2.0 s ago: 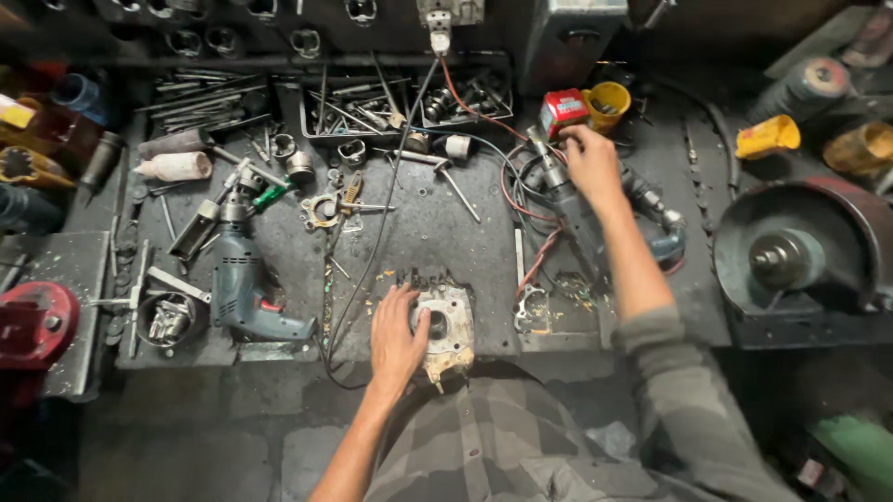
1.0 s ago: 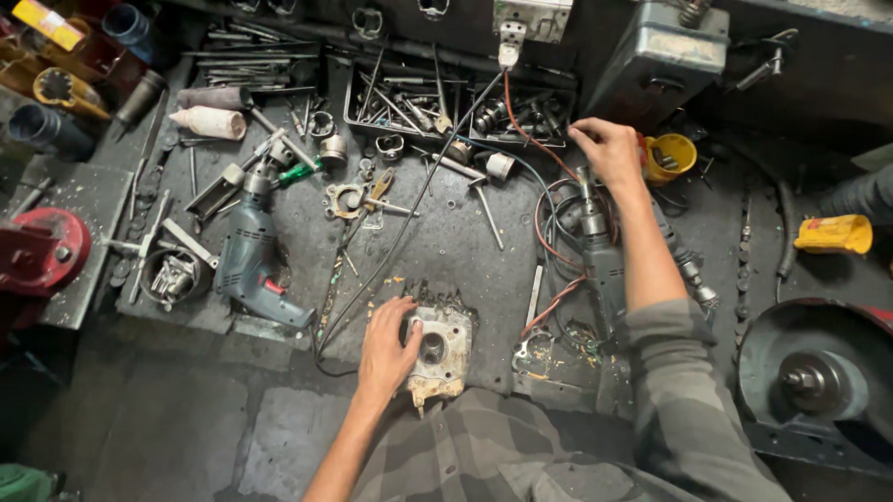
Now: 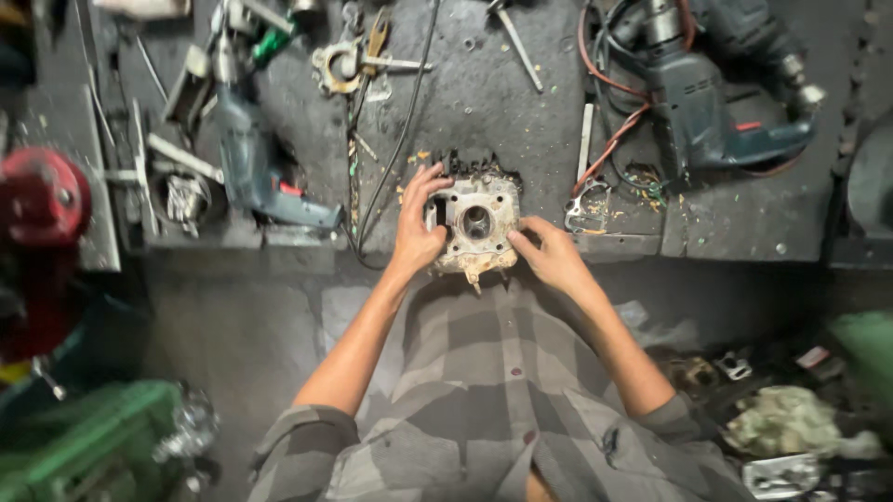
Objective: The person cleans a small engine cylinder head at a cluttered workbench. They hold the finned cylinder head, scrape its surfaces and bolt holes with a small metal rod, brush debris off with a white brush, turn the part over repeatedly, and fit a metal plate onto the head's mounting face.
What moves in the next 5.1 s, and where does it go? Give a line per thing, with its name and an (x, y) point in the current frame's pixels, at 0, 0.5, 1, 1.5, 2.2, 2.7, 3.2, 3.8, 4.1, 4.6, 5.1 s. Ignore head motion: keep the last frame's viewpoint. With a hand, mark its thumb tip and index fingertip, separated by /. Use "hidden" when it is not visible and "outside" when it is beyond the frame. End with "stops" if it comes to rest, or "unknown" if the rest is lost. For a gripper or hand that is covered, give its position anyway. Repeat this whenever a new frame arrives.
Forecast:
finned engine cylinder head: (476, 223) (488, 180) (489, 164) (486, 166) (484, 164) (488, 163) (493, 165) (482, 166) stops
left hand: (434, 228)/(448, 183) (451, 199)/(470, 164) (452, 177)/(464, 138) (442, 178)/(457, 148) (440, 176)/(457, 160) (453, 179)/(466, 156) (476, 163)/(438, 119) (445, 175)/(428, 133) (401, 150)/(394, 123) (339, 75)/(328, 40) (433, 231)/(433, 136)
right hand: (511, 237)/(514, 227) (533, 192)/(539, 175) (528, 174)/(531, 160) (530, 187)/(527, 156) (519, 173)/(525, 159) (522, 207)/(535, 161) (588, 195)/(580, 187) (547, 157)/(543, 150) (521, 151)/(529, 144) (517, 151)/(526, 142) (502, 188)/(517, 149)

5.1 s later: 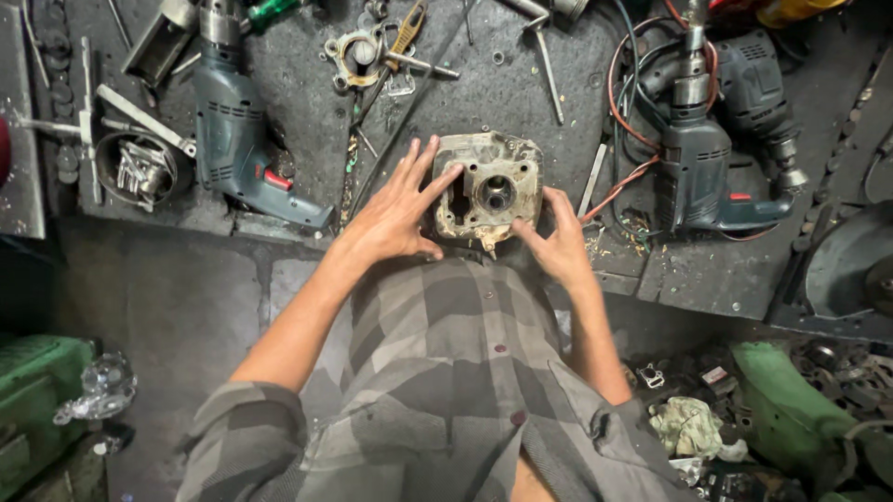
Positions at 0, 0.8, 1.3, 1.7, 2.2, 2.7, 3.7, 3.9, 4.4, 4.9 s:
finned engine cylinder head: (488, 190) (491, 193) (521, 245) (530, 280) (535, 297) (541, 300) (518, 286) (520, 277) (521, 268) (513, 247)
left hand: (439, 260)/(457, 162) (446, 255)/(472, 166) (465, 296)/(467, 181) (459, 334)/(476, 203) (460, 316)/(473, 239) (465, 292)/(479, 232) (481, 367)/(510, 208) (486, 350)/(491, 185) (475, 303)/(473, 174) (468, 258)/(467, 180)
right hand: (514, 223)/(536, 187) (519, 245)/(534, 204) (571, 296)/(586, 251) (585, 361)/(588, 311) (601, 385)/(601, 352) (613, 373)/(615, 360) (581, 323)/(585, 308) (591, 318)/(594, 304) (610, 294)/(603, 284) (607, 248)/(590, 250)

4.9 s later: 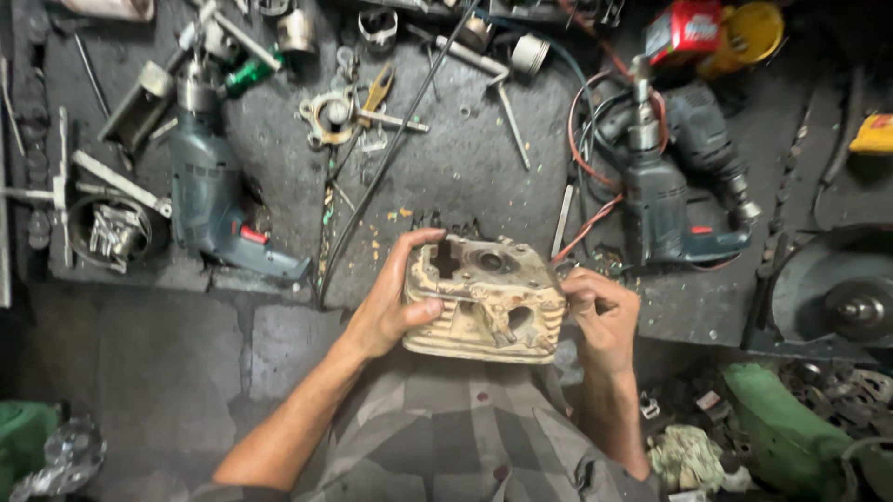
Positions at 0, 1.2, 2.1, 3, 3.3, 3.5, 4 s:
finned engine cylinder head: (484, 296) (478, 215) (481, 216) (475, 179) (479, 207) (477, 218) (459, 242)
left hand: (439, 311)/(437, 233) (459, 185)/(465, 171) (454, 186)/(463, 174) (434, 188)/(435, 158) (442, 225)/(411, 180) (451, 260)/(410, 189) (423, 299)/(405, 214)
right hand: (574, 292)/(561, 293) (511, 243)/(520, 213) (511, 243)/(517, 214) (488, 226)/(499, 217) (468, 275)/(454, 263) (482, 304)/(476, 304) (552, 184)/(573, 167)

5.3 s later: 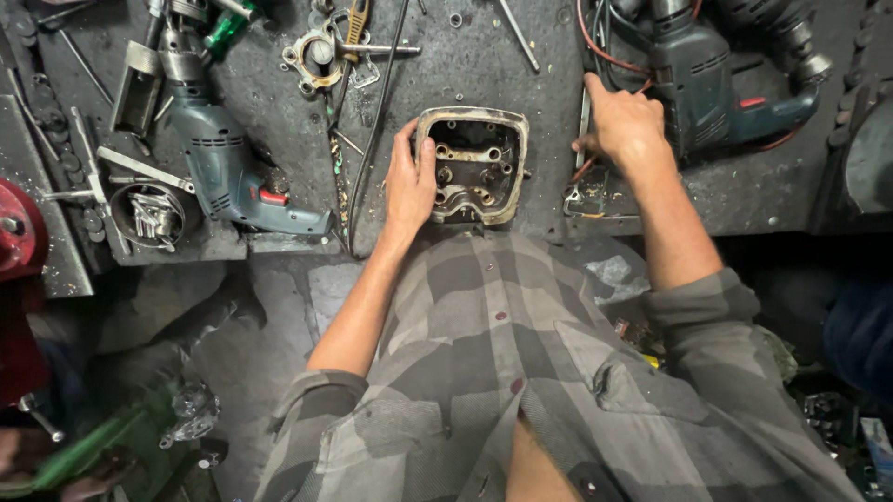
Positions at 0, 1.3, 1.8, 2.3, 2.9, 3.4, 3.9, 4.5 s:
finned engine cylinder head: (472, 165) (471, 164) (482, 109) (483, 107) (479, 116) (493, 96) (511, 69) (510, 73)
flat metal bar with holes: (583, 125) (604, 149) (554, 123) (487, 139) (493, 133) (558, 91) (552, 97) (642, 39)
left hand: (427, 141)/(415, 120) (432, 140)/(408, 115) (462, 157)/(412, 115) (455, 182)/(416, 102) (453, 179)/(415, 98) (467, 165)/(437, 81) (464, 127)/(430, 40) (459, 141)/(434, 54)
right hand: (580, 153)/(594, 77) (635, 128)/(634, 118) (557, 116)/(607, 68) (480, 139)/(496, 98) (501, 127)/(531, 91) (556, 85)/(616, 42) (553, 92)/(600, 57) (633, 37)/(695, 17)

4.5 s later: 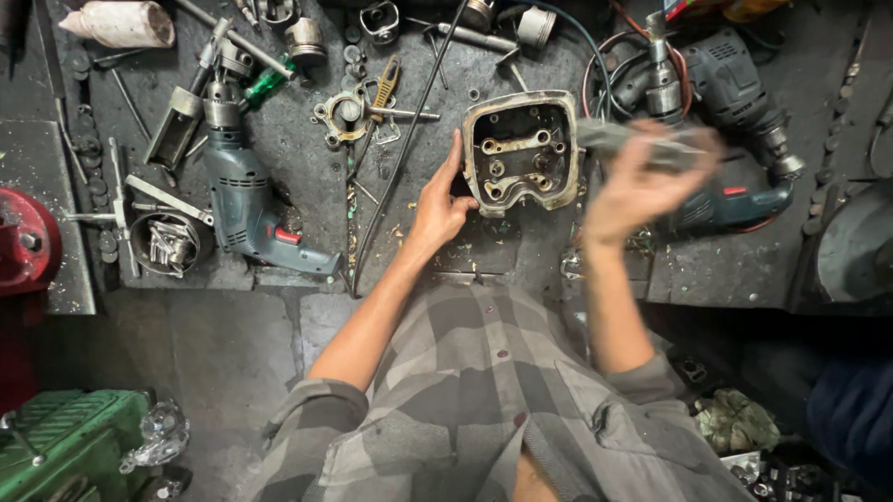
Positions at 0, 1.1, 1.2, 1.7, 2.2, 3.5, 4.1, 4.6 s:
flat metal bar with holes: (639, 142) (697, 150) (700, 151) (686, 152) (611, 154) (630, 217) (608, 227) (598, 236)
left hand: (468, 203)/(455, 129) (472, 207)/(455, 129) (474, 207)/(455, 128) (476, 209)/(454, 128) (476, 209)/(457, 128) (489, 200)/(486, 180) (500, 192)/(494, 175) (497, 193)/(496, 178)
right hand: (631, 139)/(684, 131) (697, 142)/(750, 148) (696, 150)/(748, 159) (684, 141)/(741, 144) (616, 145)/(667, 137) (639, 205)/(677, 190) (618, 215)/(652, 202) (608, 223)/(641, 209)

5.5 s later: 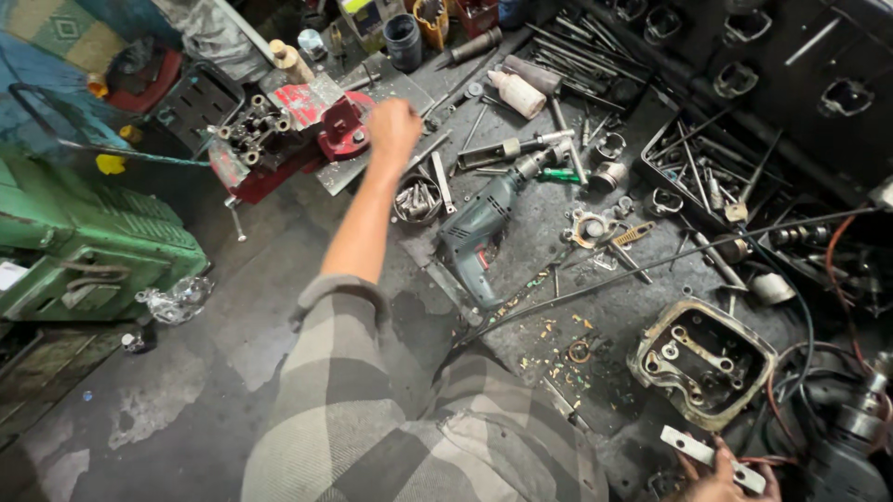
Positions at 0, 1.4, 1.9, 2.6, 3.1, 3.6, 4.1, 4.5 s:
finned engine cylinder head: (702, 363) (660, 369) (690, 366) (691, 376) (689, 371) (703, 378) (691, 380) (699, 381)
flat metal bar with holes: (713, 460) (700, 471) (723, 357) (763, 413) (733, 378) (849, 470) (794, 474) (823, 475)
left hand: (418, 104)/(416, 103) (677, 331)/(670, 314) (667, 433)/(676, 410) (658, 422)/(680, 331) (640, 406)/(683, 322) (664, 390)/(695, 327) (675, 339)/(675, 341) (679, 361)/(686, 344)
right hand: (725, 443)/(771, 459) (732, 433)/(718, 426) (764, 317)/(753, 314) (791, 419)/(852, 438) (769, 382)/(820, 397) (880, 481)/outside (820, 489)/outside (856, 492)/outside

